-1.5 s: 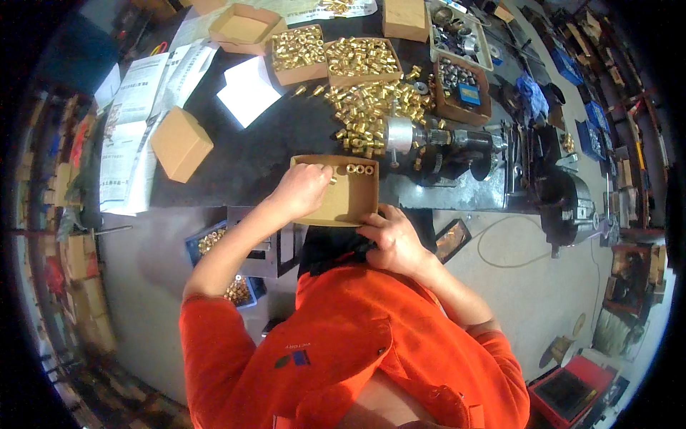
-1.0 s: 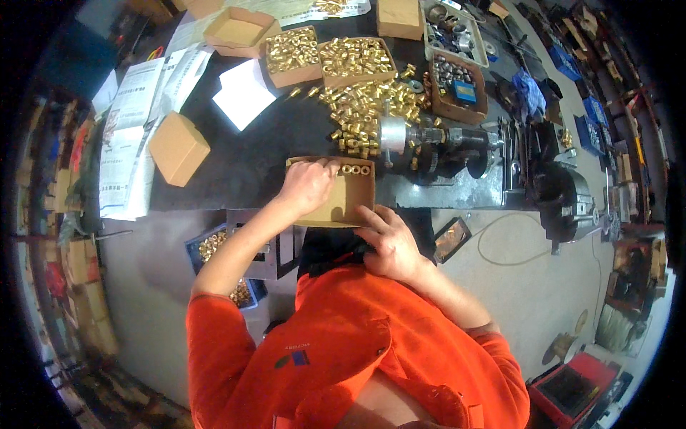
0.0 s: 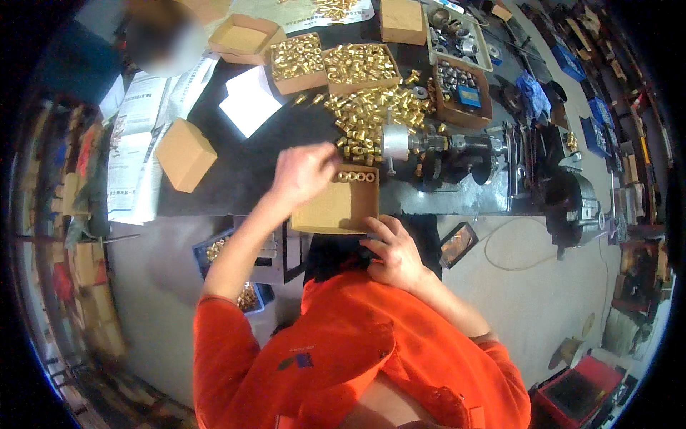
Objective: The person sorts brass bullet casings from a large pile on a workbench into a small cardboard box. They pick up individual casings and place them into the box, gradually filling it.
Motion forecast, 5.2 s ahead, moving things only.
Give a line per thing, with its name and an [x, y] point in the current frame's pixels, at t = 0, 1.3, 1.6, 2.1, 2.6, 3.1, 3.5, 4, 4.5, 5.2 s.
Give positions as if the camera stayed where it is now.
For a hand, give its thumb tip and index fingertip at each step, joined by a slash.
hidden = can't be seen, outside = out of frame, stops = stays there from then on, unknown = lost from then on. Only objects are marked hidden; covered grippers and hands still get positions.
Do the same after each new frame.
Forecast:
brass casing: [300, 100] [300, 100] [300, 100] [300, 100] [300, 100] [300, 100] [299, 104] [298, 110] [325, 175] [325, 174]
left hand: [335, 162]/[330, 154] [319, 168]/[318, 164] [325, 184]/[321, 180] [331, 180]/[327, 178] [333, 180]/[331, 175] [315, 125]/[312, 121] [300, 103]/[297, 97] [293, 111]/[293, 111] [318, 185]/[318, 182] [322, 180]/[319, 177]

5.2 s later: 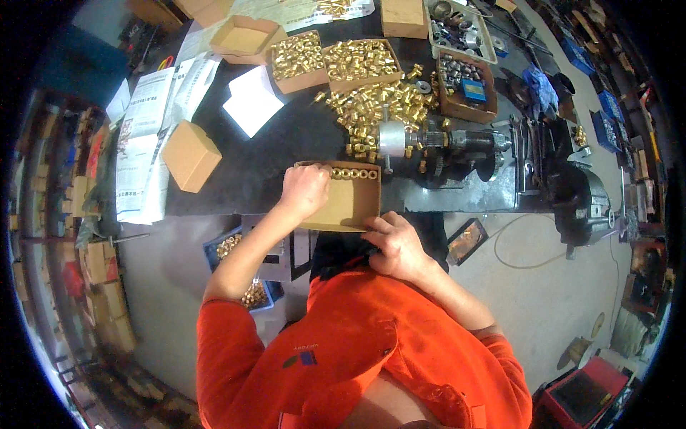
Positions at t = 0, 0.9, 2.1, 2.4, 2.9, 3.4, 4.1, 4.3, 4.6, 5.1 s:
brass casing: [319, 97] [325, 94] [317, 172] stops
left hand: [327, 178]/[323, 175] [321, 98]/[319, 93] [312, 176]/[312, 171] [317, 176]/[319, 171] [318, 177]/[321, 174] [318, 177]/[319, 170] [331, 107]/[337, 100] [332, 112]/[331, 101] [330, 107]/[325, 100] [327, 103]/[329, 97]
right hand: [375, 255]/[366, 237] [380, 257]/[369, 237] [416, 316]/[399, 291] outside/[464, 416] [507, 407]/[524, 354] [420, 257]/[415, 239] [417, 253]/[415, 236] [417, 251]/[414, 236] stops

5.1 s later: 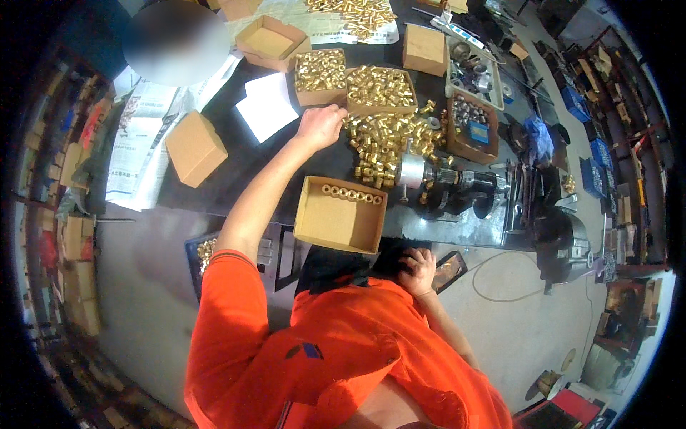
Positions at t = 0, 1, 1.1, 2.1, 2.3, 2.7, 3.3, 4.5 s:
brass casing: [345, 119] [333, 132] [327, 133] [315, 188] [315, 188] [317, 186] hidden [319, 187]
left hand: [339, 122]/[342, 116] [328, 133]/[326, 130] [325, 133]/[323, 130] [312, 190]/[314, 187] [312, 190]/[313, 187] [315, 190]/[314, 184] [383, 179]/[395, 163] [378, 409]/[415, 398]

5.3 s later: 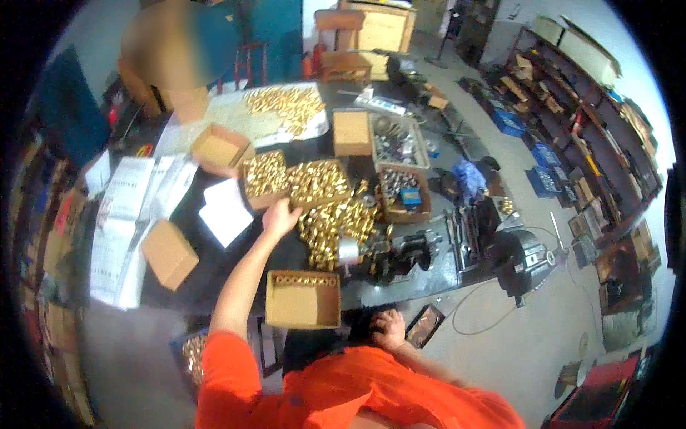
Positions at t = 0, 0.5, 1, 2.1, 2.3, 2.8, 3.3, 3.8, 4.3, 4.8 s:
brass casing: hidden [278, 226] hidden [274, 285] stops
brass casing: hidden hidden hidden hidden hidden hidden [306, 233] [296, 240] [293, 239] [286, 243]
left hand: [301, 209]/[290, 209] [276, 229]/[274, 226] [268, 241]/[265, 241] [273, 289]/[271, 286] [274, 289]/[272, 286] [274, 284]/[271, 277] [305, 240]/[306, 229] [295, 247]/[296, 236] [292, 247]/[289, 244] [283, 245]/[281, 241]

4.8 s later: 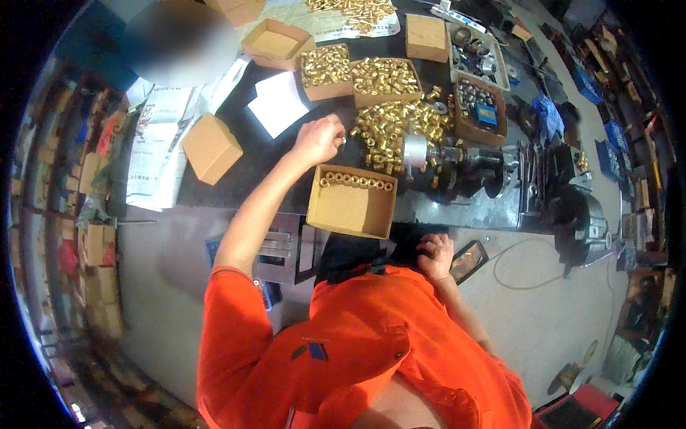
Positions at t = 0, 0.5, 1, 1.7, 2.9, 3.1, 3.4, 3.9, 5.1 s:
brass casing: [343, 139] [332, 189] stops
brass casing: hidden hidden hidden [354, 132] [332, 167] [335, 177] [339, 190] stops
left hand: [339, 141]/[338, 137] [325, 194]/[325, 189] [329, 191]/[327, 193] [350, 131]/[349, 124] [327, 172]/[324, 169] [337, 199]/[337, 196] [338, 195]/[337, 192] [339, 190]/[336, 188] [357, 137]/[355, 133]

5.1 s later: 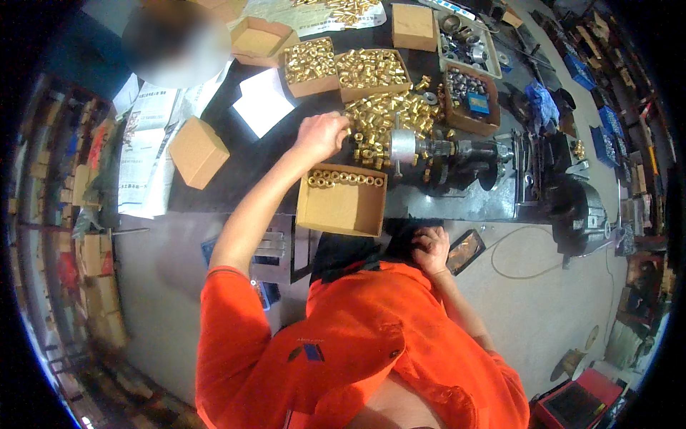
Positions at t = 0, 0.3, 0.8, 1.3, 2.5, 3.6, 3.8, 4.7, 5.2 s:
brass casing: [348, 130] [331, 184] [340, 185] stops
brass casing: hidden hidden hidden hidden [359, 141] [350, 186] stops
left hand: [343, 132]/[342, 128] [328, 183]/[324, 179] [339, 189]/[332, 187] [339, 189]/[332, 186] [357, 141]/[356, 137] [345, 193]/[341, 189] [344, 192]/[339, 189] [351, 150]/[353, 147] [347, 149]/[349, 144]

